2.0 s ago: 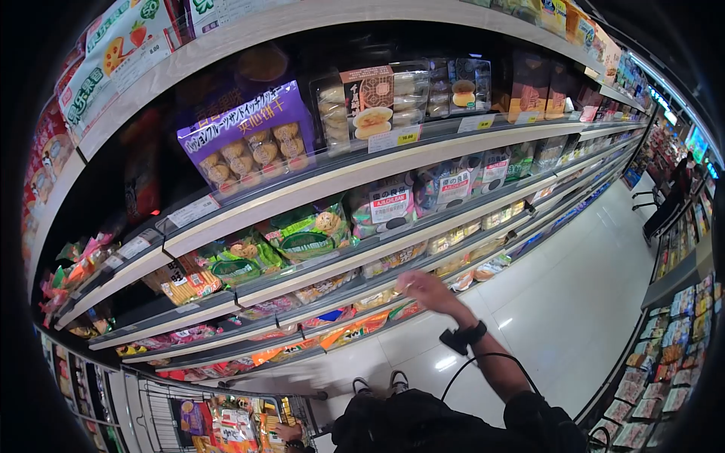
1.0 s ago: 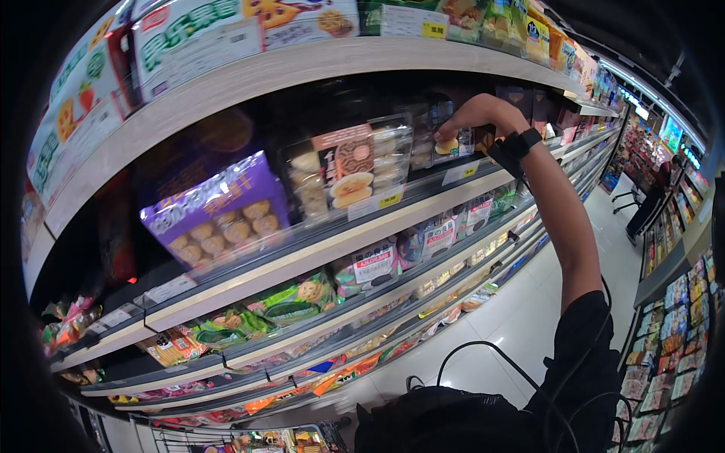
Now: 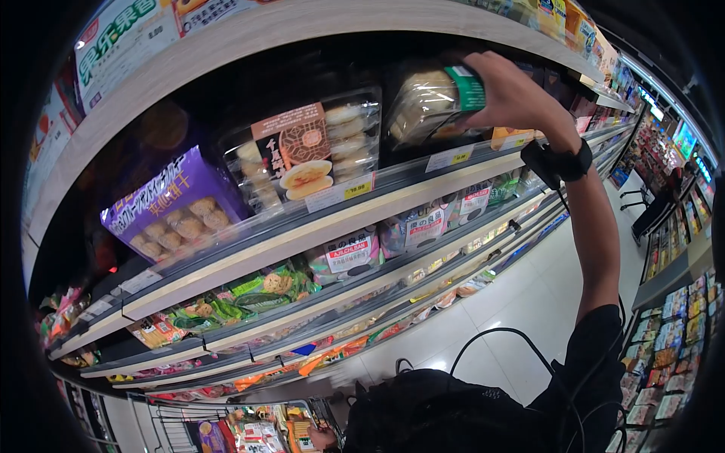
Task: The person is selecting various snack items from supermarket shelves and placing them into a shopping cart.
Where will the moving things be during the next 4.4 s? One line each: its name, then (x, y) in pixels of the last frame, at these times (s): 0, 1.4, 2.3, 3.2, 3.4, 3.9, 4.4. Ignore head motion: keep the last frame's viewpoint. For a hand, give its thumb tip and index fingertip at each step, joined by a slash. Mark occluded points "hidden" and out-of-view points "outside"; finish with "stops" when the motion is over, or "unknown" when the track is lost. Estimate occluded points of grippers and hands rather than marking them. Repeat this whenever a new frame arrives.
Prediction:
clear pastry box with green label: (436, 104) (282, 378) (276, 370) (305, 402) (296, 393) (291, 390) (291, 395)
left hand: (327, 429)/(318, 420) (258, 397)/(257, 382) (276, 406)/(259, 389) (282, 419)/(241, 399) (274, 412)/(232, 400) (272, 410)/(232, 400) (271, 413)/(230, 406)
right hand: (467, 123)/(457, 61) (311, 381)/(305, 347) (301, 376)/(299, 363) (308, 357)/(298, 370) (320, 342)/(307, 357) (312, 349)/(300, 354) (311, 352)/(298, 358)

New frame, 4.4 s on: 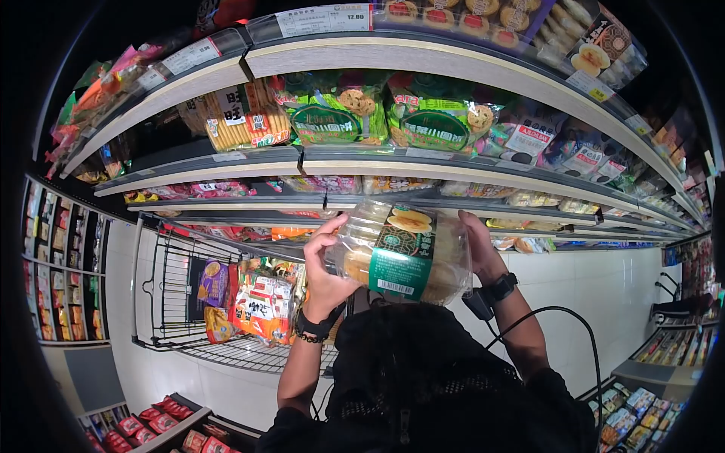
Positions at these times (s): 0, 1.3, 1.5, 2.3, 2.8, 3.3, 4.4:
clear pastry box with green label: (403, 253) (410, 257) (414, 259) (395, 236) (367, 262) (325, 294) (280, 268)
right hand: (461, 209)/(430, 213) (472, 218)/(437, 216) (474, 221)/(439, 218) (434, 276)/(426, 220) (410, 292)/(398, 230) (374, 297)/(351, 273) (420, 279)/(409, 259)

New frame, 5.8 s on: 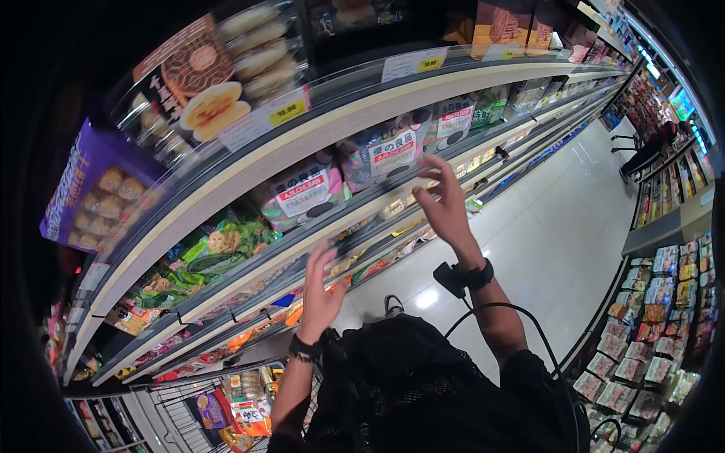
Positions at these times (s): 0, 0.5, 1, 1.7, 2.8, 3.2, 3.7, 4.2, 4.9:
pastel sandwich cookie bag: (385, 151) (388, 148) (392, 177) (331, 343) (452, 396) (468, 416) (458, 421) (450, 420) (443, 419)
left hand: (342, 271)/(335, 237) (382, 184)/(339, 151) (385, 210)/(370, 196) (350, 375)/(319, 342) (444, 408)/(427, 378) (462, 427)/(442, 400) (452, 431)/(431, 405) (442, 426)/(425, 402) (416, 425)/(418, 401)
right hand: (418, 187)/(430, 150) (419, 142)/(423, 111) (436, 163)/(425, 148) (345, 319)/(345, 313) (470, 406)/(473, 373) (486, 417)/(483, 385) (476, 418)/(474, 387) (470, 413)/(469, 387) (455, 423)/(448, 387)

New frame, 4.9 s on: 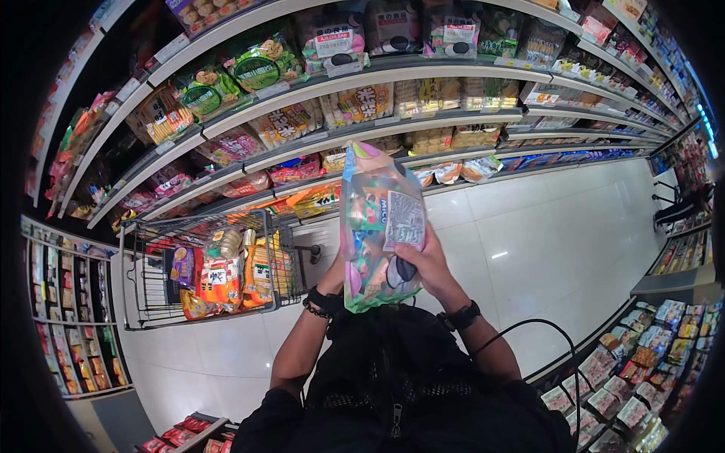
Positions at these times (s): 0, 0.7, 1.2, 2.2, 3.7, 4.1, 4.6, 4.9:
pastel sandwich cookie bag: (382, 229) (407, 216) (407, 214) (283, 249) (201, 293) stops
red and blue biscuit bag: (297, 170) (297, 170) (297, 170) (297, 170) (297, 170) (299, 175) (299, 186) (296, 183)
left hand: (356, 256)/(368, 234) (400, 250)/(384, 211) (397, 246)/(383, 211) (262, 266)/(259, 256) (291, 172)/(290, 176) (292, 178)/(292, 183) (303, 201)/(301, 205) (297, 195)/(298, 201)
right hand: (394, 250)/(402, 217) (417, 240)/(448, 199) (417, 239)/(449, 196) (305, 245)/(301, 226) (361, 178)/(361, 168) (405, 175)/(405, 167) (395, 183)/(396, 175) (375, 191)/(377, 182)

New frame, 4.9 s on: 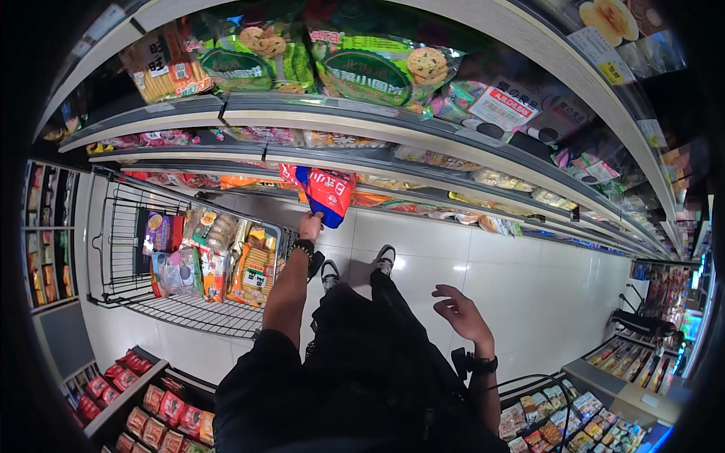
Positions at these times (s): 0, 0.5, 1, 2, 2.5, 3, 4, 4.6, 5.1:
red and blue biscuit bag: (323, 191) (320, 193) (309, 216) (343, 238) (347, 220) (384, 234) (336, 252) (309, 265) (306, 267)
left hand: (321, 208)/(319, 216) (326, 209)/(327, 224) (328, 206)/(327, 226) (282, 300)/(291, 255) (305, 288)/(304, 255) (338, 281)/(333, 244) (248, 256)/(294, 253) (263, 331)/(262, 283) (261, 314)/(259, 279)
right hand: (437, 306)/(439, 288) (357, 218)/(354, 226) (363, 211)/(353, 218) (418, 239)/(415, 217) (392, 315)/(408, 274) (410, 338)/(428, 297) (387, 297)/(393, 274) (404, 278)/(392, 273) (354, 319)/(359, 289)

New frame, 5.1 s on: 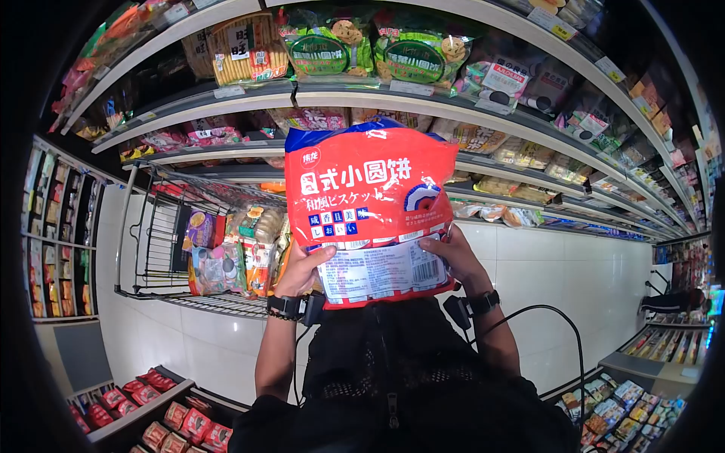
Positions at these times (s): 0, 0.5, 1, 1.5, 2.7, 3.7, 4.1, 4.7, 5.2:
red and blue biscuit bag: (372, 212) (375, 211) (374, 210) (372, 211) (324, 243) (201, 227) stops
right hand: (423, 242)/(422, 221) (426, 237)/(425, 220) (427, 236)/(424, 220) (425, 235)/(423, 219) (354, 251)/(347, 230) (430, 234)/(422, 225) (478, 216)/(470, 209) (478, 196)/(473, 193) (459, 184)/(456, 178)

